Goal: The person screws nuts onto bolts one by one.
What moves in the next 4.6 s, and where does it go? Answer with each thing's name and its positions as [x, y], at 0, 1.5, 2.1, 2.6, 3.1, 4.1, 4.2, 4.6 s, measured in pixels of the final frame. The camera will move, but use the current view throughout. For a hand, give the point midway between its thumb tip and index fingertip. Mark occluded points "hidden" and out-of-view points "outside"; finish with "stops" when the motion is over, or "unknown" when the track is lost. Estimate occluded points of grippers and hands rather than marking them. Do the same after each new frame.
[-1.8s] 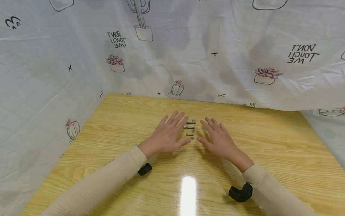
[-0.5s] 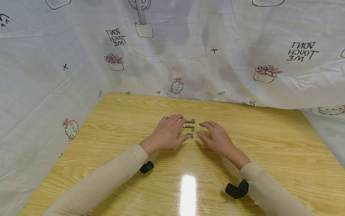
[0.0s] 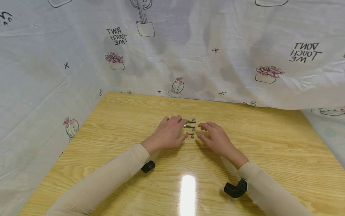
right hand: [196, 131] [194, 136] [194, 136] [194, 136] [195, 135] [190, 137] stops

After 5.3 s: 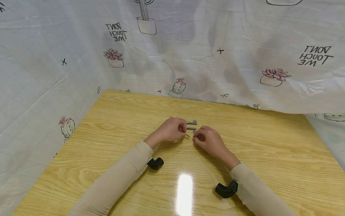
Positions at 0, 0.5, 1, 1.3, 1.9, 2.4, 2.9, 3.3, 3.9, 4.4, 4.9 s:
short silver bolt: [187, 135] [189, 135] [190, 133] [191, 132] [193, 129] [194, 129] [193, 130] [192, 131] [192, 131] [193, 130] [191, 127]
small silver hex nut: [194, 139] [196, 136] [196, 134] [196, 132] [197, 130] [198, 129] [197, 130] [197, 131] [196, 130] [198, 130] [195, 127]
left hand: [183, 135] [185, 135] [186, 134] [187, 134] [189, 132] [190, 131] [189, 132] [188, 133] [188, 132] [189, 131] [187, 129]
right hand: [192, 139] [195, 136] [195, 134] [195, 133] [197, 130] [197, 130] [197, 131] [196, 132] [196, 131] [197, 129] [193, 128]

